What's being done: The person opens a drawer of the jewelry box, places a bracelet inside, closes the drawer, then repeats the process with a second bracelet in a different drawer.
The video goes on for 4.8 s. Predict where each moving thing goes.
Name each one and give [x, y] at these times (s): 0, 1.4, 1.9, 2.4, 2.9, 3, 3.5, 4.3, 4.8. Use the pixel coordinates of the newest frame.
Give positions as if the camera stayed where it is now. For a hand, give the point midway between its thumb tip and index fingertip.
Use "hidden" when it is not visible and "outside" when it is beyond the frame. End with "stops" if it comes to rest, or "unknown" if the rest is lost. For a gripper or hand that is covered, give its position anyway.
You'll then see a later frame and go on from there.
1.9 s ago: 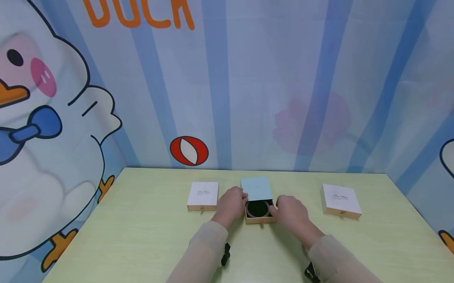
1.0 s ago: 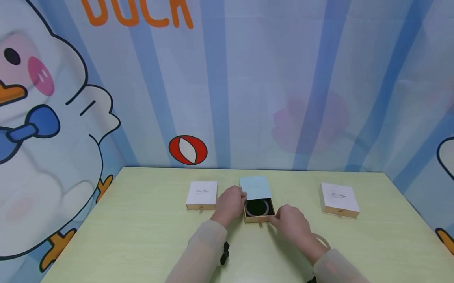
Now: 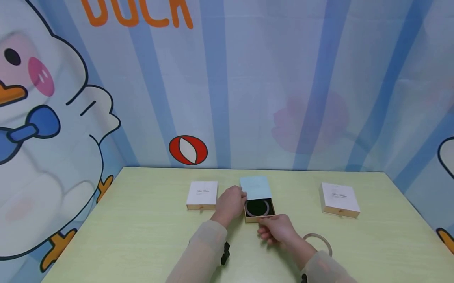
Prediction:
right hand: [256, 216] [255, 212] [254, 211] [254, 209] [254, 208] [254, 208] [254, 205] stops

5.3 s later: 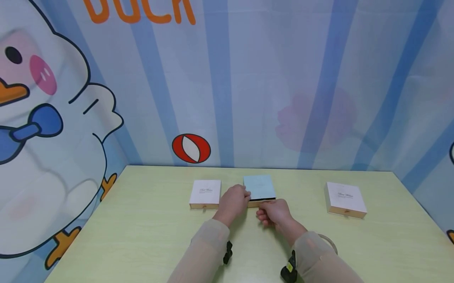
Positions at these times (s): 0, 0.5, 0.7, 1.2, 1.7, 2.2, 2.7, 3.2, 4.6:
light blue jewelry box: [260, 190] [260, 190] [260, 190] [260, 190] [260, 189] [259, 190] [260, 190] [259, 190] [248, 195]
left hand: [248, 191] [248, 192] [248, 192] [248, 192] [248, 191] [248, 191] [248, 191] [247, 195] [234, 203]
right hand: [256, 200] [256, 200] [255, 200] [255, 199] [256, 199] [267, 194] [271, 189] [269, 191] [258, 196]

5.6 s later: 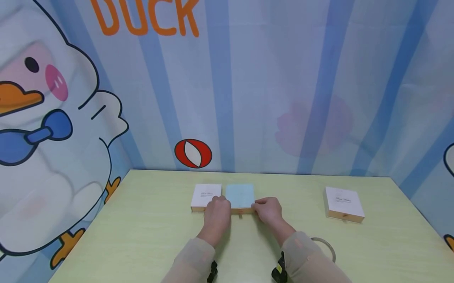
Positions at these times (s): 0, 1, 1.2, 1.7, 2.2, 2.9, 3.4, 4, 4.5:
left hand: [225, 205] [227, 204] [233, 203] [244, 196] [254, 197] [267, 198] [279, 201] [293, 203] [303, 204]
right hand: [251, 199] [249, 199] [250, 197] [259, 195] [272, 196] [289, 197] [306, 196] [334, 195] [350, 196]

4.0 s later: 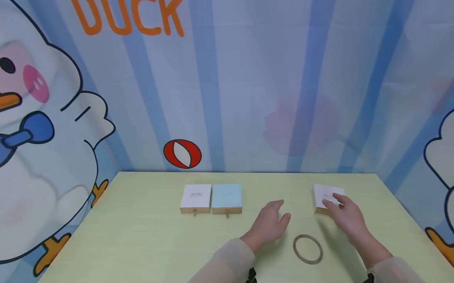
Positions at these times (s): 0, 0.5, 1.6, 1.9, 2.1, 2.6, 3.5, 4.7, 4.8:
white jewelry box: [328, 197] [328, 197] [327, 199] [319, 200] [315, 201] [306, 203] [294, 205] stops
left hand: [281, 201] [292, 202] [295, 204] [293, 204] [292, 203] [290, 204] [278, 201] stops
right hand: [321, 192] [337, 192] [331, 198] [325, 199] [321, 199] [312, 201] [301, 203] [295, 218] [296, 218]

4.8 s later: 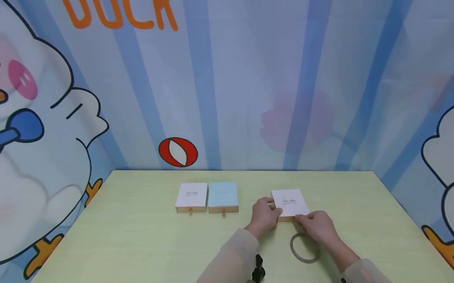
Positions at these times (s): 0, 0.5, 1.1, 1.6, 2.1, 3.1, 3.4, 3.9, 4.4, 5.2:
right hand: [292, 216] [295, 219] [292, 221] [291, 219] [291, 219] [291, 221] [291, 223] [292, 225] stops

